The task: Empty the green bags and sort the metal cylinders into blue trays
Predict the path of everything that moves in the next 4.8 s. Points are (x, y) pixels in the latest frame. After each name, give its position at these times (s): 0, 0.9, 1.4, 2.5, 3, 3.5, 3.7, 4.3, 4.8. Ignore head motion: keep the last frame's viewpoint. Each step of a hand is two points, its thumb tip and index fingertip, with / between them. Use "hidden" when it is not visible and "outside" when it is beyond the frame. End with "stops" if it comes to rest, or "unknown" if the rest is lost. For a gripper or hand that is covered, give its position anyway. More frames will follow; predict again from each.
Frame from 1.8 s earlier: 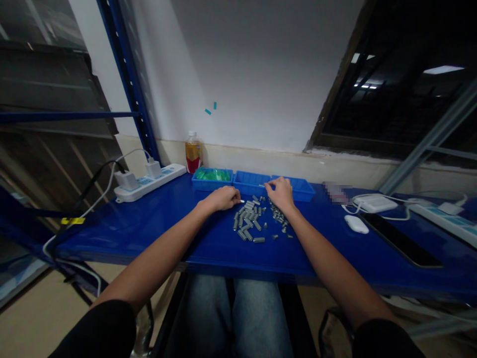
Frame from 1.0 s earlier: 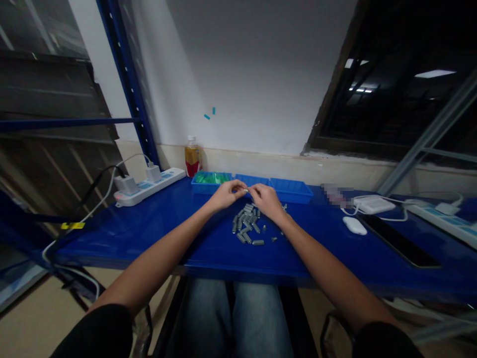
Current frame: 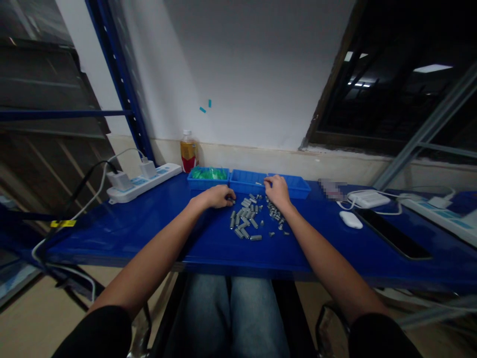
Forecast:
metal cylinder: (232, 201) (243, 189) (244, 184) (259, 184) hidden hidden hidden hidden hidden
metal cylinder: hidden hidden hidden (241, 204) (246, 193) (244, 183) (245, 181) (248, 182) (259, 184)
left hand: (231, 204)/(235, 202) (243, 186)/(241, 186) (244, 188)/(244, 186) (242, 206)/(243, 204) (244, 193)/(245, 193) (244, 177)/(243, 184) (246, 182)/(246, 178) (244, 187)/(246, 191) (244, 205)/(245, 201)
right hand: (266, 182)/(263, 182) (245, 188)/(243, 187) (247, 185)/(245, 183) (270, 181)/(267, 180) (261, 182)/(260, 183) (245, 187)/(243, 184) (248, 182)/(247, 185) (251, 182)/(251, 185) (263, 182)/(263, 186)

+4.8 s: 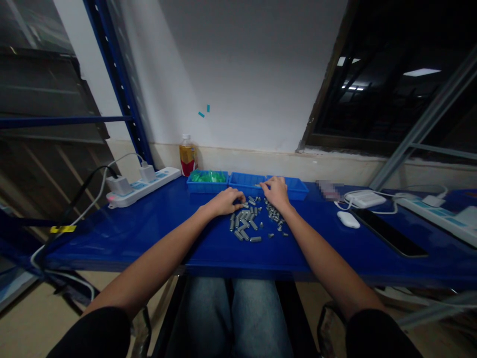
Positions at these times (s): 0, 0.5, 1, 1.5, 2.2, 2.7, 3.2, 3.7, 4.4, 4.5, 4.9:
metal cylinder: (243, 204) (244, 196) (243, 189) (254, 182) hidden hidden hidden hidden hidden hidden hidden
metal cylinder: hidden hidden hidden hidden (241, 189) (247, 188) (246, 191) (262, 185) hidden hidden hidden
metal cylinder: hidden hidden hidden hidden hidden hidden hidden (233, 216) (237, 193) (239, 193) (260, 184)
left hand: (243, 207)/(244, 204) (241, 194)/(241, 198) (244, 191)/(245, 190) (246, 197)/(244, 194) (237, 187)/(238, 194) (246, 192)/(246, 189) (244, 192)/(242, 200) (233, 211)/(234, 207) (237, 193)/(240, 184) (238, 191)/(240, 184) (238, 209)/(238, 209)
right hand: (261, 184)/(262, 188) (249, 190)/(249, 187) (246, 189)/(247, 194) (254, 184)/(256, 187) (245, 194)/(245, 188) (248, 186)/(251, 194) (250, 190)/(251, 192) (262, 185)/(264, 186) (240, 198)/(238, 194) (241, 196)/(240, 194) (262, 184)/(264, 185)

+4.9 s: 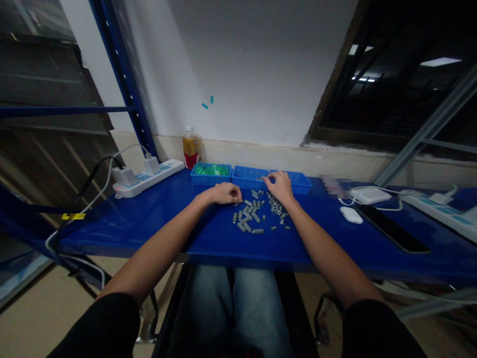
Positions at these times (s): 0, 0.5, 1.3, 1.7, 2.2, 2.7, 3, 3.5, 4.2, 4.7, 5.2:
metal cylinder: hidden (233, 193) (245, 182) (247, 181) (262, 178) hidden hidden hidden hidden hidden hidden
metal cylinder: hidden hidden hidden hidden (248, 204) (248, 189) (247, 184) (266, 174) hidden hidden hidden
metal cylinder: hidden hidden hidden hidden hidden hidden hidden hidden hidden (249, 200) (248, 185)
left hand: (241, 203)/(241, 202) (233, 194)/(235, 196) (246, 179)/(245, 180) (246, 178)/(245, 186) (247, 205)/(248, 204) (246, 186)/(244, 193) (246, 183)/(243, 193) (248, 197)/(258, 198) (249, 185)/(250, 182) (250, 196)/(250, 191) (245, 184)/(245, 191)
right hand: (265, 178)/(267, 180) (265, 179)/(264, 181) (248, 184)/(248, 188) (247, 186)/(247, 181) (263, 178)/(264, 180) (260, 181)/(259, 179) (247, 188)/(247, 188) (268, 172)/(267, 180) (250, 179)/(251, 190) (258, 177)/(261, 180) (252, 187)/(252, 182)

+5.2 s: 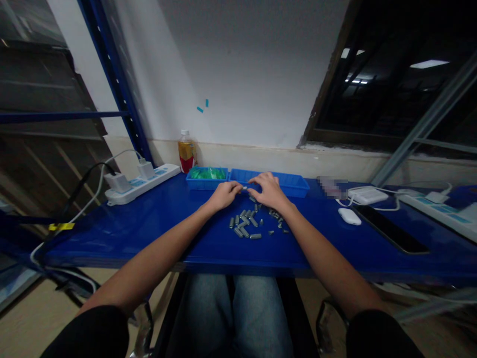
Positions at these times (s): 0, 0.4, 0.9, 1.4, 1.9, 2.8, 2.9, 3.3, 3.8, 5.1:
metal cylinder: (244, 188) (256, 179) hidden hidden hidden hidden hidden hidden hidden hidden
metal cylinder: hidden hidden hidden (245, 185) (258, 182) hidden hidden hidden hidden hidden
metal cylinder: hidden hidden hidden hidden hidden (252, 202) (250, 200) (244, 189) (258, 179) hidden
left hand: (242, 187)/(242, 194) (247, 196)/(252, 194) (246, 192)/(246, 177) (244, 184)/(246, 189) (243, 202)/(250, 196) (249, 203)/(249, 200) (247, 202)/(247, 201) (242, 184)/(242, 192) (251, 204)/(259, 204) (243, 182)/(240, 187)
right hand: (248, 190)/(248, 185) (257, 179)/(258, 183) (254, 180)/(255, 191) (247, 185)/(247, 187) (262, 180)/(262, 182) (262, 180)/(263, 180) (262, 180)/(261, 181) (247, 192)/(245, 189) (260, 180)/(258, 179) (246, 189)/(242, 188)

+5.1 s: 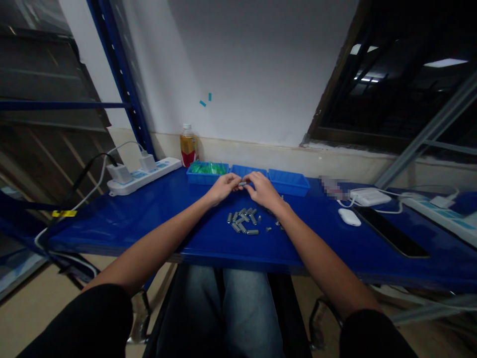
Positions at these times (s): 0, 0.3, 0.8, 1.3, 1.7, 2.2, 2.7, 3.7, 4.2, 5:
metal cylinder: (242, 183) (258, 176) hidden hidden hidden hidden hidden hidden hidden hidden
short metal cylinder: hidden hidden hidden hidden hidden hidden (243, 199) (245, 186) (249, 183) (279, 173)
left hand: (243, 177)/(240, 182) (252, 201)/(251, 197) (251, 193)/(258, 193) (254, 195)/(259, 191) (251, 195)/(254, 196) (245, 197)/(246, 196) (242, 203)/(241, 198) (244, 187)/(246, 182) (246, 183)/(248, 181) (247, 204)/(248, 200)
right hand: (245, 184)/(242, 183) (259, 176)/(260, 178) (276, 188)/(269, 187) (267, 194)/(263, 194) (257, 195)/(257, 192) (252, 189)/(247, 195) (246, 193)/(241, 197) (248, 189)/(245, 189) (252, 185)/(251, 186) (278, 173)/(276, 177)

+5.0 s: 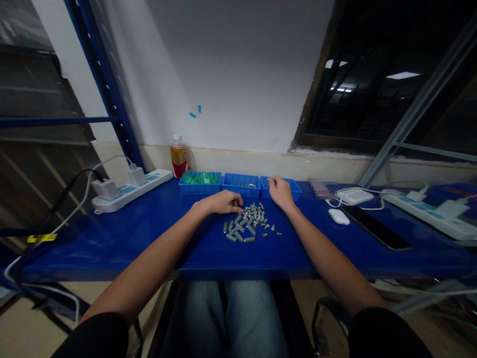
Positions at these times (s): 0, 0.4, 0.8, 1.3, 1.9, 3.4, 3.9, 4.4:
short metal cylinder: hidden (236, 205) (239, 200) (240, 194) (244, 189) hidden hidden hidden
short metal cylinder: hidden hidden hidden hidden hidden (238, 206) (239, 205) (245, 190)
left hand: (242, 212)/(242, 208) (229, 206)/(238, 208) (234, 203)/(240, 201) (236, 196)/(239, 191) (245, 194)/(242, 189) (237, 209)/(241, 209) (236, 209)/(240, 209) (243, 191)/(244, 194)
right hand: (270, 179)/(268, 184) (271, 183)/(272, 186) (271, 183)/(271, 186) (256, 188)/(255, 185) (246, 193)/(245, 192) unknown

